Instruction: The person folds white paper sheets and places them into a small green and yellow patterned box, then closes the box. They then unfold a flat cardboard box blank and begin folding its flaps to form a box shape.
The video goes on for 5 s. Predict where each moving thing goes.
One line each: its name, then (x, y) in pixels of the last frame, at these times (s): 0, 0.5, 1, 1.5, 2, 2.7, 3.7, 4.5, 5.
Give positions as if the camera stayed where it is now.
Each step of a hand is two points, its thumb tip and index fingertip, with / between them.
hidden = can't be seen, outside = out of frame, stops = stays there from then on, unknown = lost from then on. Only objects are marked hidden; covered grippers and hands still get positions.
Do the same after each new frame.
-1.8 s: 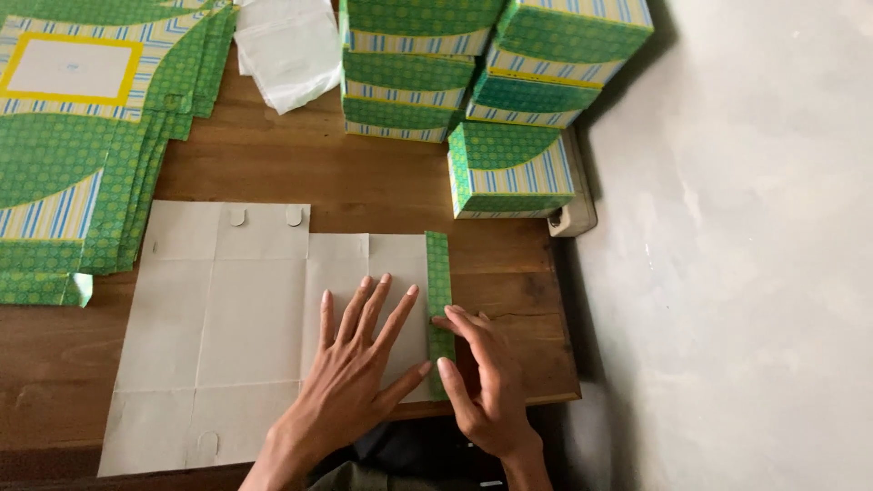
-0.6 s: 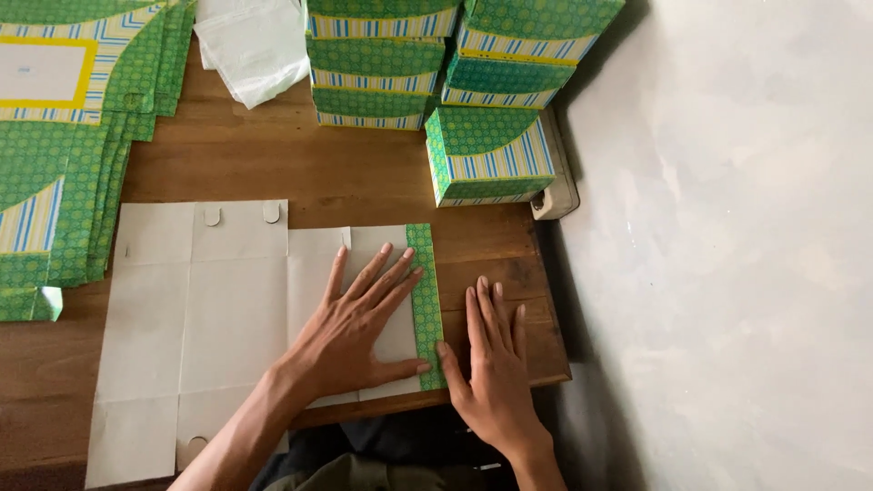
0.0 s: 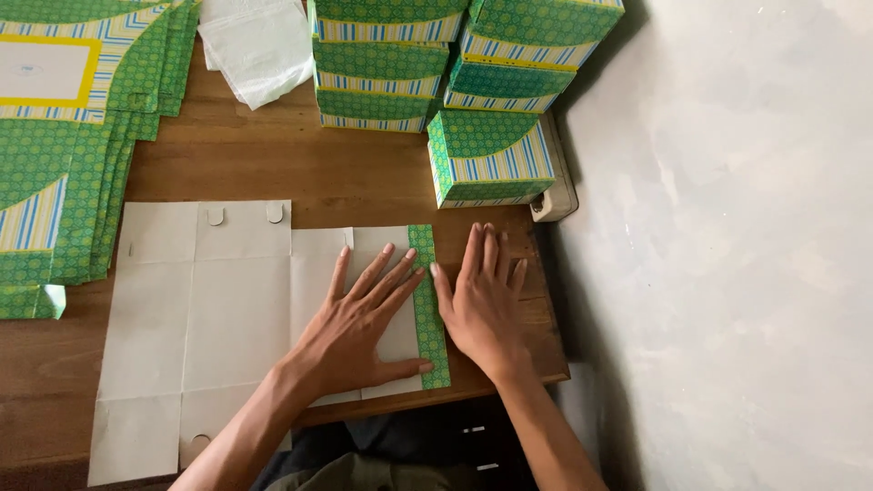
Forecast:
green patterned cardboard box blank: (269, 325) (268, 326) (269, 323) (268, 322) (270, 323) (269, 323) (269, 323) (268, 333) (262, 358)
left hand: (433, 369)/(425, 267) (431, 373)/(426, 270) (432, 367)/(424, 269) (433, 369)/(425, 269) (433, 368)/(424, 268) (431, 367)/(425, 269) (432, 367)/(422, 265) outside/(157, 344) unknown
right hand: (435, 268)/(478, 226) (431, 280)/(464, 279) (450, 354)/(471, 358) (438, 301)/(465, 296) (434, 253)/(460, 253) (435, 349)/(452, 310) (433, 254)/(461, 254) (464, 344)/(420, 326) (482, 337)/(484, 324)

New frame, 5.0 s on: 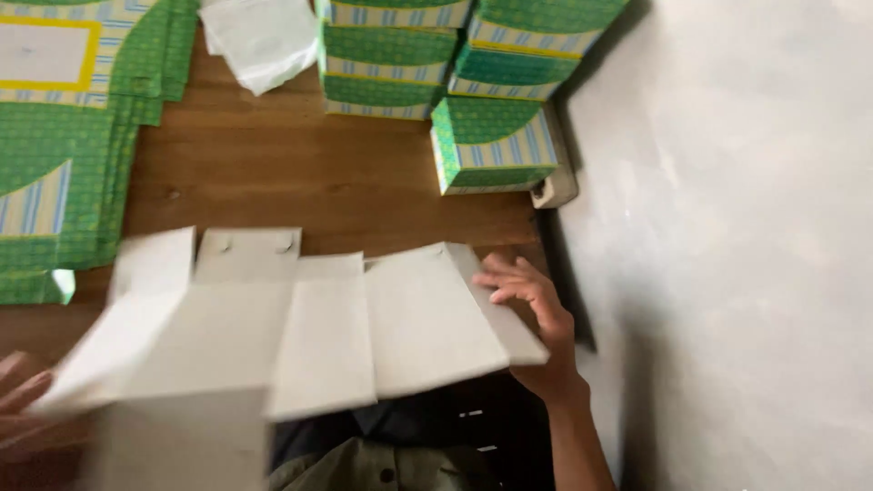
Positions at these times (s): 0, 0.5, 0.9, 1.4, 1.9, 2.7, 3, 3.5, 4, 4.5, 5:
green patterned cardboard box blank: (284, 338) (276, 305) (302, 299) stops
right hand: (496, 317)/(496, 304) (482, 269)/(484, 260) (464, 273)/(463, 269) (464, 272)/(463, 268) (461, 280)/(447, 276) (451, 313)/(466, 313) (449, 274)/(472, 266) (445, 236)/(473, 240) (452, 319)/(477, 300) (450, 310)/(473, 293) (446, 240)/(464, 240)

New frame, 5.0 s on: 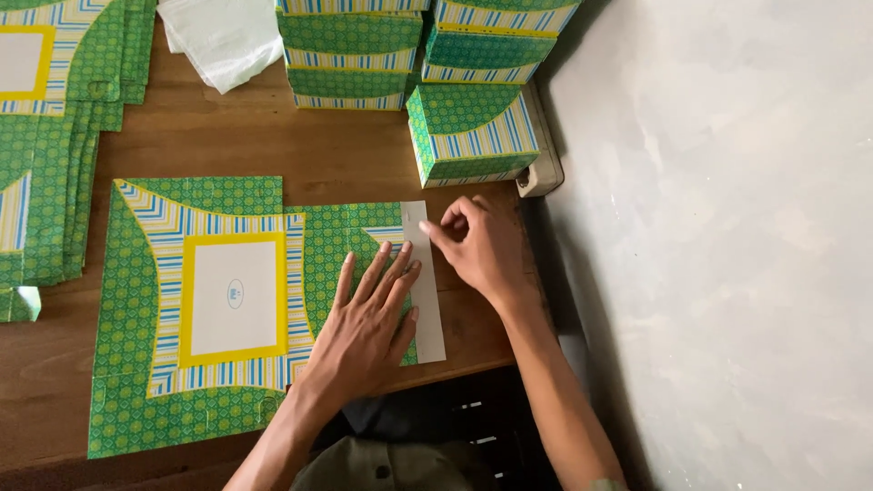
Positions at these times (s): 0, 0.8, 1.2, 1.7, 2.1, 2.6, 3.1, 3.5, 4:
green patterned cardboard box blank: (277, 295) (277, 296) (277, 296) (276, 298) (256, 309) (168, 368) (241, 162) (314, 205) (261, 236)
left hand: (414, 313)/(419, 269) (414, 314)/(418, 270) (415, 312)/(419, 263) (347, 352)/(326, 291) (185, 458)/(158, 411) outside outside (423, 139)/(421, 140) (334, 343)/(307, 274)
right hand: (426, 231)/(446, 231) (437, 330)/(451, 306) (428, 262)/(439, 251) (454, 306)/(402, 301) (423, 340)/(424, 309) (436, 313)/(437, 303) (340, 337)/(344, 323) (367, 332)/(364, 319) (345, 347)/(346, 337)

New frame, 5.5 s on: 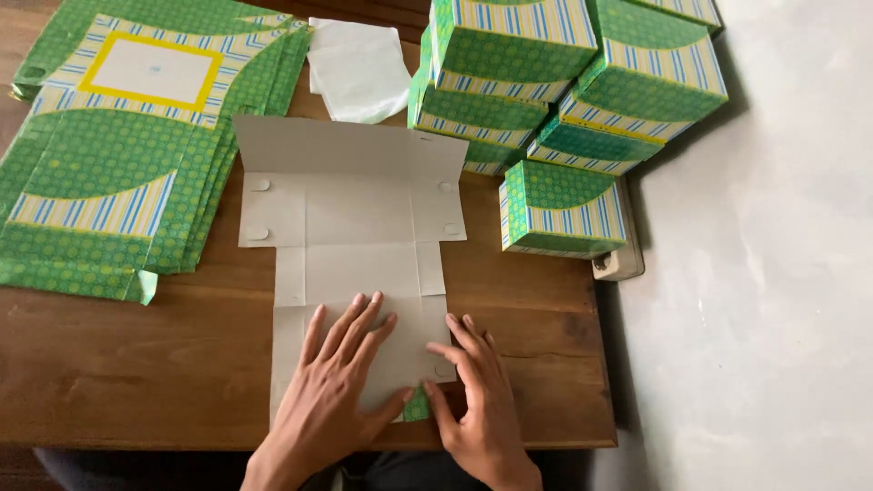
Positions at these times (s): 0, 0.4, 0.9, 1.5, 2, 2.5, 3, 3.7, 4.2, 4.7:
green patterned cardboard box blank: (359, 265) (357, 268) (358, 272) (357, 270) (357, 270) (357, 271) (356, 271) (349, 274) (346, 270) (342, 271)
left hand: (412, 389)/(394, 314) (413, 393)/(392, 319) (413, 395)/(393, 320) (412, 393)/(392, 319) (414, 404)/(394, 320) (417, 403)/(393, 319) (415, 404)/(392, 321) (356, 387)/(357, 359) (274, 440)/(257, 411) (278, 450)/(264, 418)
right hand: (426, 380)/(427, 347) (424, 387)/(422, 346) (425, 417)/(420, 352) (426, 402)/(422, 347) (423, 358)/(426, 325) (431, 417)/(433, 359) (425, 377)/(435, 339) (422, 392)/(389, 357) (400, 394)/(356, 347) (402, 394)/(356, 347)

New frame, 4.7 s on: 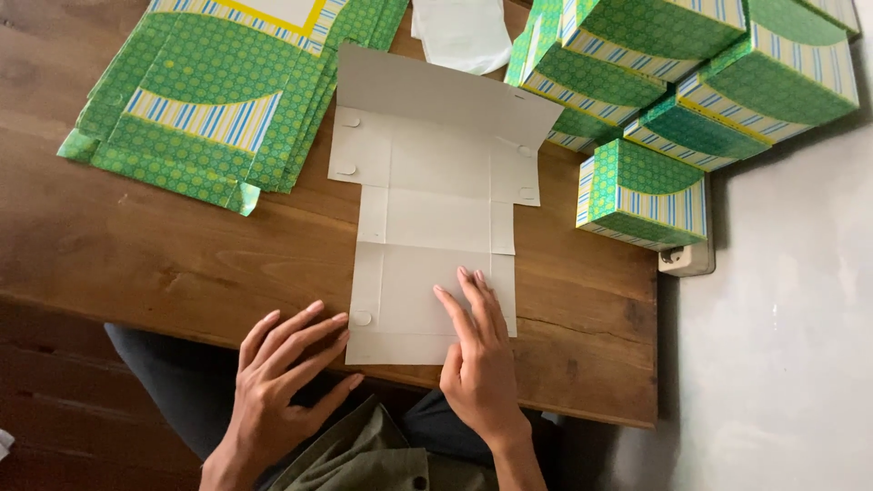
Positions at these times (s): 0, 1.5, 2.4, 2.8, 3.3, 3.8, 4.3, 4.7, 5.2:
left hand: (358, 370)/(352, 338) (388, 345)/(412, 282) (387, 323)/(411, 280) (384, 375)/(413, 280) (389, 342)/(411, 273) (391, 350)/(413, 274) (378, 364)/(393, 339) (378, 357)/(368, 337) (384, 311)/(368, 302)
right hand: (472, 342)/(436, 290) (397, 352)/(438, 280) (396, 354)/(438, 280) (397, 353)/(438, 282) (396, 354)/(438, 282) (404, 354)/(435, 290) (519, 368)/(473, 358) (515, 351)/(519, 348) (492, 316)/(512, 324)

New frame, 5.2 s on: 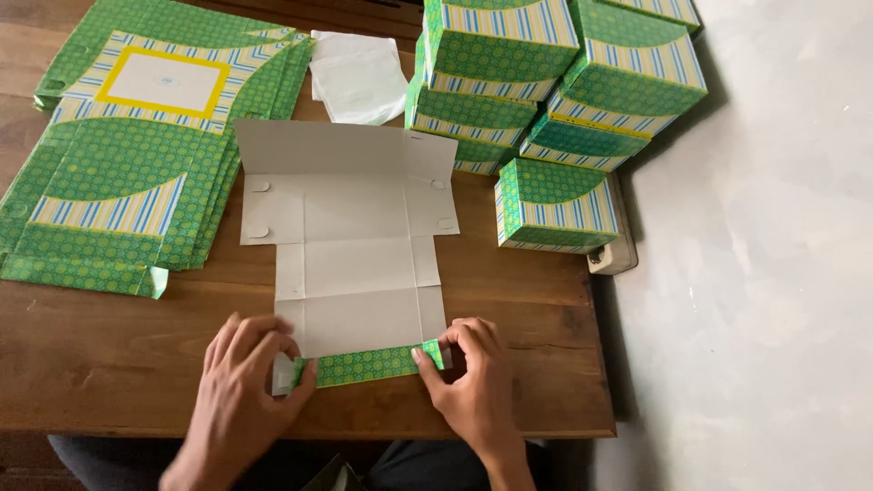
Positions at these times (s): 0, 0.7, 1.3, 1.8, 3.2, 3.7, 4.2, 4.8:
left hand: (311, 366)/(291, 361) (402, 391)/(410, 343) (404, 391)/(410, 352) (403, 391)/(409, 351) (404, 391)/(408, 351) (403, 392)/(407, 352) (390, 391)/(401, 356) (347, 392)/(344, 348)
right hand: (419, 351)/(440, 355) (427, 364)/(419, 349) (423, 334)/(435, 295) (420, 348)/(436, 302) (421, 357)/(448, 308) (428, 365)/(451, 321) (413, 367)/(395, 329) (357, 377)/(377, 311)

